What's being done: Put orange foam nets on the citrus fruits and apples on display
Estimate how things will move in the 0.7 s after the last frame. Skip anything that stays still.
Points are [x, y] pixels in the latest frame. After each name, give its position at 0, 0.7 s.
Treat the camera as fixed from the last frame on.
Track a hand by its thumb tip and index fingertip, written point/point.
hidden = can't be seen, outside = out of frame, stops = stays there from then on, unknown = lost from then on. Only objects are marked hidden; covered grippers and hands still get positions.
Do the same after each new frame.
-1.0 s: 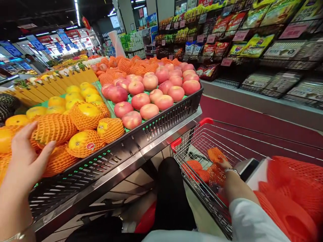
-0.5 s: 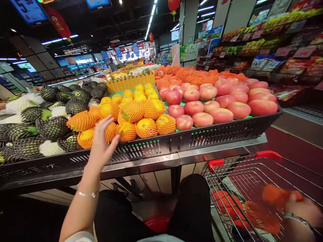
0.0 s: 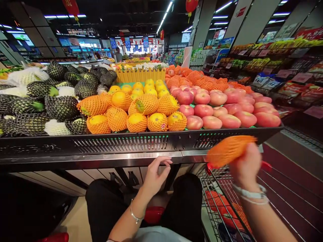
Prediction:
orange foam net: [230, 150] [168, 157]
left hand: [169, 167]/[171, 159] [157, 157]/[155, 157]
right hand: [247, 139]/[225, 135] [184, 155]/[181, 159]

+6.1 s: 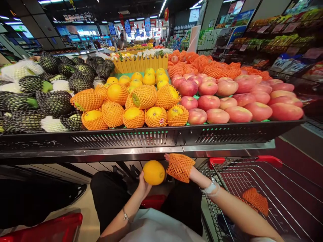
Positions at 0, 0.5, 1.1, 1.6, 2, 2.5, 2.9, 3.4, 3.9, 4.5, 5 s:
orange foam net: [180, 167] [179, 169] [168, 181] [175, 187] [176, 164] [171, 173] [173, 171] [171, 171] [168, 171] stops
yellow papaya: [154, 173] [149, 169] [142, 163] [153, 167] [148, 166] [147, 165] [151, 165] [159, 171] [162, 172] [166, 171] [166, 171]
right hand: [168, 161]/[163, 156] [166, 162]/[160, 158] [176, 154]/[167, 158] [176, 170]/[172, 173] [179, 159]/[171, 159] [173, 180]/[172, 177] [174, 180]/[168, 174] [174, 178]/[165, 168] [175, 174]/[175, 179] [183, 172]/[170, 166] [176, 178]/[167, 171]

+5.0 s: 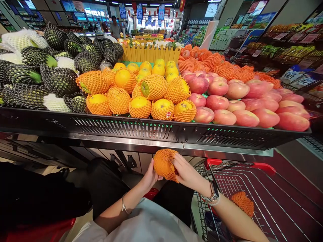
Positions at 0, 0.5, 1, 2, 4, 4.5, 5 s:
orange foam net: [166, 164] [167, 165] [164, 164] [162, 163] [161, 164] [160, 166] [205, 88]
yellow papaya: [165, 163] [167, 165] [163, 164] [161, 163] [160, 164] [159, 166] [204, 88]
left hand: [154, 157]/[165, 164] [157, 157]/[164, 169] [150, 155]/[161, 158] [147, 156]/[166, 168] [150, 166]/[153, 159] [147, 174]/[150, 156] [127, 164]/[138, 149]
right hand: [174, 171]/[166, 164] [170, 171]/[166, 157] [173, 172]/[173, 162] [171, 173]/[170, 169] [168, 172]/[172, 170] [163, 182]/[169, 149] [182, 107]/[230, 71]

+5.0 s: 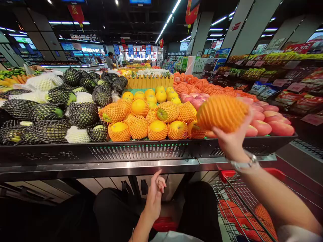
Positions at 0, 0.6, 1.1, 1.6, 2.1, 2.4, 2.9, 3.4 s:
orange foam net: [222, 113] [176, 94] stops
yellow papaya: [221, 113] [177, 94] [174, 94] stops
orange foam net: [263, 218] [263, 218] [263, 218] [263, 218] [260, 206] [242, 167] [179, 182] [179, 189]
left hand: [158, 191]/[161, 172] [150, 180]/[153, 174] [154, 179]/[155, 174] [177, 182]/[169, 191] [182, 190]/[174, 199] [186, 191]/[184, 196] [173, 185]/[177, 184] [170, 190]/[175, 194]
right hand: [211, 129]/[240, 101] [175, 102]/[174, 85] [211, 95]/[213, 82] unknown

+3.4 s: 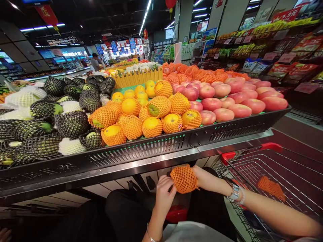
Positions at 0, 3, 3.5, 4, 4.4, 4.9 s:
orange foam net: [184, 179] hidden [152, 179] [151, 174] [151, 174] [167, 167]
yellow papaya with a green patch: hidden [171, 151] [170, 175] [158, 169] [156, 167] [170, 164]

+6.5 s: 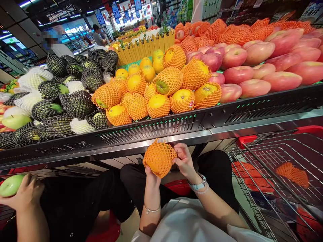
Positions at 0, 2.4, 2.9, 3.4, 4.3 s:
orange foam net: [159, 158] [150, 72] stops
yellow papaya with a green patch: [159, 158] [150, 72] stops
orange foam net: [293, 174] [293, 174] [253, 158] [226, 147] [181, 156]

